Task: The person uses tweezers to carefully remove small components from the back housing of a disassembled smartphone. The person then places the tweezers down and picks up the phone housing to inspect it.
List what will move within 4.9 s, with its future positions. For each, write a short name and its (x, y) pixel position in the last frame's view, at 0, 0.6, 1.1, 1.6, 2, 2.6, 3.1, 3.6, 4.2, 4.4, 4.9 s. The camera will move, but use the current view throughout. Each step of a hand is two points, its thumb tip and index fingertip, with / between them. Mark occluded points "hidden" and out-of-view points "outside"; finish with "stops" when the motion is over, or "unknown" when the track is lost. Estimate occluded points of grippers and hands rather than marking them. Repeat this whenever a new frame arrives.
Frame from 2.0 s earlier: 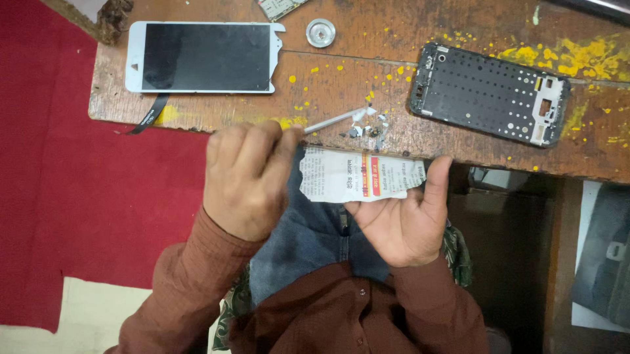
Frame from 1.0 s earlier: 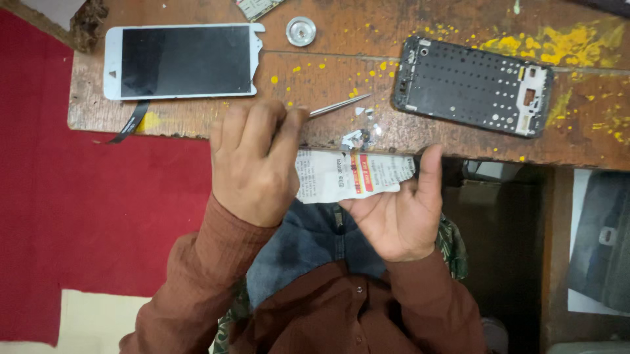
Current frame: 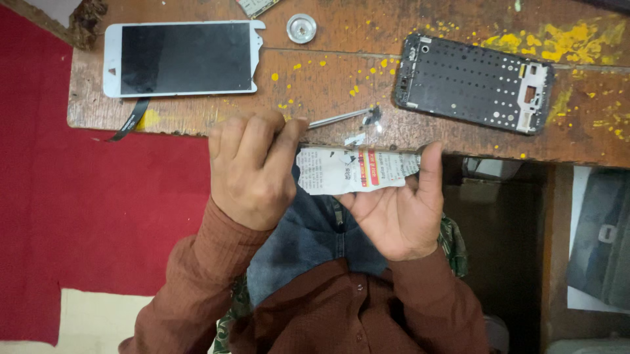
metal tweezers: (310, 125) (325, 143) (322, 122) (295, 148) (274, 153) (289, 150) (271, 177) (273, 192) (275, 193) (294, 202) (264, 159)
torn newspaper scrap: (355, 170) (361, 170) (359, 170) (356, 170) (353, 170) (350, 170) (351, 170) (345, 172) (344, 211) (342, 215) (299, 161)
pile of small phone fragments: (362, 132) (359, 151) (360, 156) (358, 157) (358, 157) (354, 156) (357, 157) (352, 162) (350, 213) (347, 218) (304, 154)
left hand: (293, 135)/(297, 123) (302, 164)/(311, 136) (298, 133)/(309, 113) (273, 157)/(282, 140) (252, 166)/(262, 149) (263, 167)/(274, 145) (254, 185)/(259, 173) (254, 199)/(260, 186) (279, 217)/(283, 196) (305, 226)/(305, 211) (277, 162)/(272, 160)
right hand: (442, 146)/(372, 124) (446, 144)/(376, 124) (442, 144)/(376, 119) (443, 146)/(375, 124) (435, 148)/(369, 127) (428, 143)/(361, 126) (428, 147)/(364, 124) (420, 152)/(353, 136) (377, 197)/(348, 189) (367, 196)/(345, 192) (326, 138)/(302, 139)

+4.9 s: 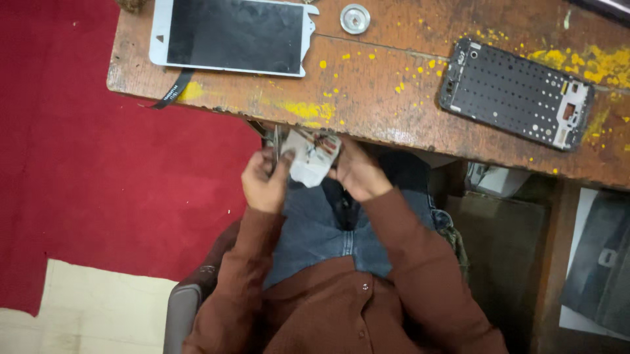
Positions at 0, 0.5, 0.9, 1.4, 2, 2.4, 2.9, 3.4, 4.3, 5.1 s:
metal tweezers: (277, 149) hidden hidden hidden hidden hidden (245, 155) (346, 203) (338, 182) (387, 188)
black perforated phone housing: (516, 94) (516, 94) (516, 94) (516, 94) (516, 94) (516, 94) (516, 94) (497, 110) (493, 120) (493, 120)
left hand: (289, 154)/(284, 151) (270, 89)/(272, 84) (281, 105)/(269, 101) (287, 110)/(274, 100) (273, 86)/(290, 72) (269, 78)/(282, 67) (251, 169)/(247, 152) (249, 246)/(327, 184) (379, 160)/(356, 155) (410, 168)/(399, 159)
right hand: (341, 135)/(317, 133) (337, 102)/(334, 87) (331, 101)/(330, 89) (327, 83)/(324, 77) (332, 91)/(324, 91) (410, 237)/(402, 218) (486, 154)/(523, 92) (477, 172)/(462, 75) (454, 139)/(417, 86) (466, 141)/(413, 81)

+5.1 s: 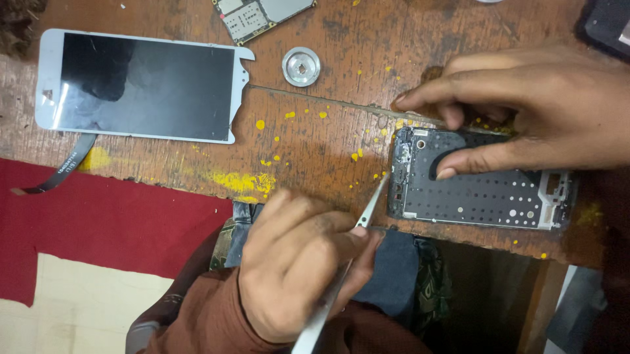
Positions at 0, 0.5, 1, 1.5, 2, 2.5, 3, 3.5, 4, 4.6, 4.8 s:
metal tweezers: (343, 267) (347, 269) (356, 267) (367, 253) (356, 256) (364, 251) (359, 247) (355, 249) (360, 245) (342, 243) (338, 242)
black perforated phone housing: (480, 178) (482, 178) (478, 183) (478, 185) (474, 184) (474, 187) (479, 188) (475, 186) (479, 191) (475, 187) (472, 186)
left hand: (374, 237)/(356, 237) (381, 237)/(362, 241) (378, 234)/(367, 238) (382, 217)/(375, 233) (375, 224)/(364, 240) (378, 218)/(370, 233) (373, 213)/(365, 226) (374, 219)/(367, 228) (376, 207)/(368, 224) (371, 205)/(349, 223) (367, 204)/(344, 225)
right hand: (453, 181)/(398, 105) (443, 180)/(396, 118) (448, 204)/(407, 113) (443, 203)/(404, 125) (434, 202)/(406, 120) (432, 207)/(403, 124) (429, 205)/(403, 127) (428, 201)/(400, 120) (426, 210)/(394, 124) (428, 200)/(404, 121) (426, 200)/(402, 123)

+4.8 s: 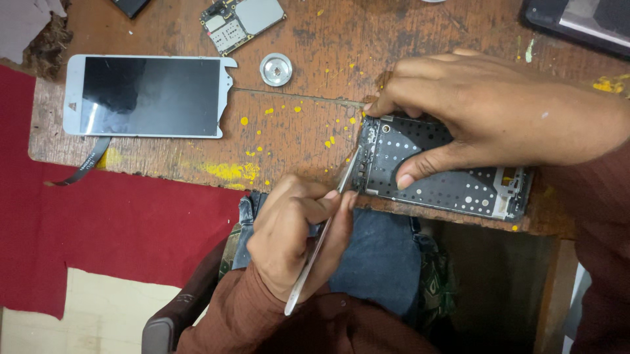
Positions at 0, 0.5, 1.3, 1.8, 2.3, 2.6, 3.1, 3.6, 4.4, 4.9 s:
metal tweezers: (325, 228) (325, 230) (339, 223) (341, 211) (340, 207) (343, 203) (333, 204) (325, 208) (276, 300) (241, 248)
black perforated phone housing: (443, 167) (445, 167) (444, 171) (444, 173) (446, 164) (445, 163) (444, 163) (443, 162) (446, 153) (446, 153)
left hand: (352, 193)/(328, 211) (352, 198)/(329, 211) (358, 189)/(347, 203) (365, 175)/(348, 192) (361, 182)/(338, 194) (364, 173)/(340, 191) (353, 170)/(336, 183) (346, 185)/(329, 192) (313, 299)/(288, 288) (254, 238)/(248, 240)
right hand: (411, 188)/(385, 119) (409, 188)/(386, 118) (413, 186)/(383, 121) (403, 184)/(388, 96) (414, 186)/(395, 112) (412, 185)/(392, 110) (412, 186)/(392, 113) (416, 181)/(396, 109) (378, 268)/(372, 250) (309, 213)/(317, 209)

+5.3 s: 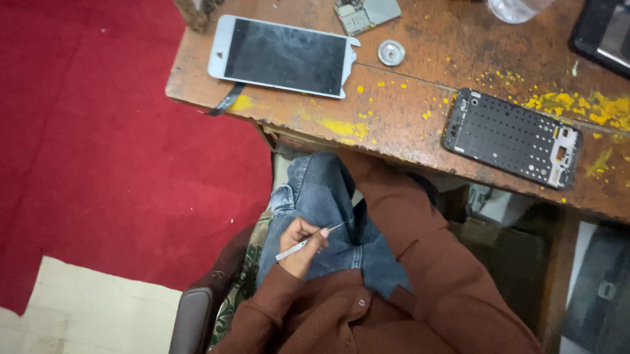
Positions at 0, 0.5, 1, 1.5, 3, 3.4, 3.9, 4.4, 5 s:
metal tweezers: (309, 241) (305, 239) (350, 226) (397, 174) (342, 198) (272, 218) (376, 141) (383, 128) (377, 132)
black perforated phone housing: (512, 139) (512, 139) (512, 139) (502, 151) (498, 159) (500, 157) (499, 153) (513, 144) (513, 144)
left hand: (324, 232)/(316, 234) (316, 233)/(309, 232) (370, 220)/(368, 197) (413, 169)/(427, 137) (365, 191)/(367, 170) (293, 208)/(295, 196) (408, 121)/(412, 83) (425, 122)/(424, 97) (414, 124)/(415, 99)
right hand: (315, 110)/(323, 97) (333, 176)/(335, 170) (493, 171)/(494, 145) (464, 157)/(455, 107) (468, 166)/(445, 115) (472, 158)/(450, 109) (458, 158)/(431, 91) (454, 106)/(449, 89) (468, 78)/(488, 69)

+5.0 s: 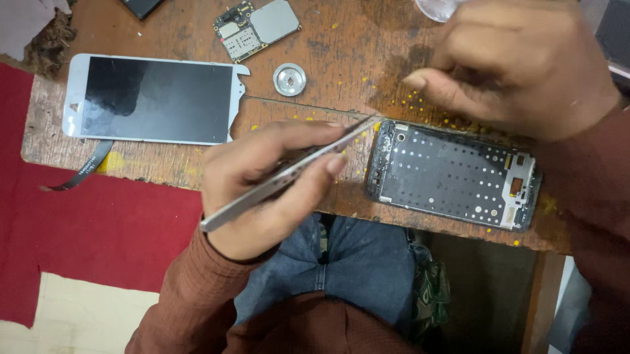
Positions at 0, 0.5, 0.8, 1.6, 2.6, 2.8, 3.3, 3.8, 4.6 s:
metal tweezers: (290, 173) (319, 195) (327, 203) (335, 212) (327, 217) (333, 212) (329, 215) (333, 215) (319, 215)
left hand: (333, 159)/(334, 128) (350, 178)/(355, 152) (350, 182)/(358, 159) (355, 188)/(361, 165) (349, 185)/(357, 172) (351, 181)/(358, 165) (348, 183)/(358, 170) (351, 181)/(360, 168) (341, 180)/(346, 172)
right hand: (413, 85)/(435, 72) (424, 171)/(397, 112) (420, 171)/(414, 119) (415, 171)/(408, 120) (411, 177)/(409, 130) (411, 177)/(409, 130) (411, 179)/(407, 131) (412, 177)/(409, 131) (410, 176)/(400, 131)

